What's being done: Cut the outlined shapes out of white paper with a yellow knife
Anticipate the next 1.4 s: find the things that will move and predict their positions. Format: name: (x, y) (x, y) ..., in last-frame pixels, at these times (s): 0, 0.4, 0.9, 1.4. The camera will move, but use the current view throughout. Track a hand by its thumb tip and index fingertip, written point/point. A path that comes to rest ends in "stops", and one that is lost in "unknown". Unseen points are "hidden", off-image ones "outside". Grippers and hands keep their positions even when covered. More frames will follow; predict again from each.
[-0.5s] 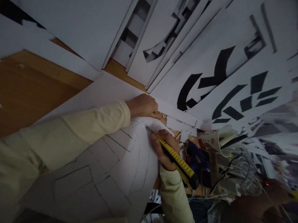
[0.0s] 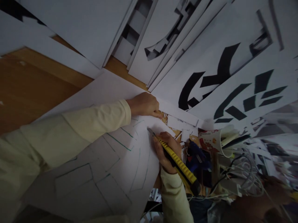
yellow and black utility knife: (176, 161) (177, 166) (177, 171) (176, 176)
right hand: (156, 140)/(155, 139) (156, 142)/(156, 142) (157, 146)/(156, 146) (157, 150)/(156, 149)

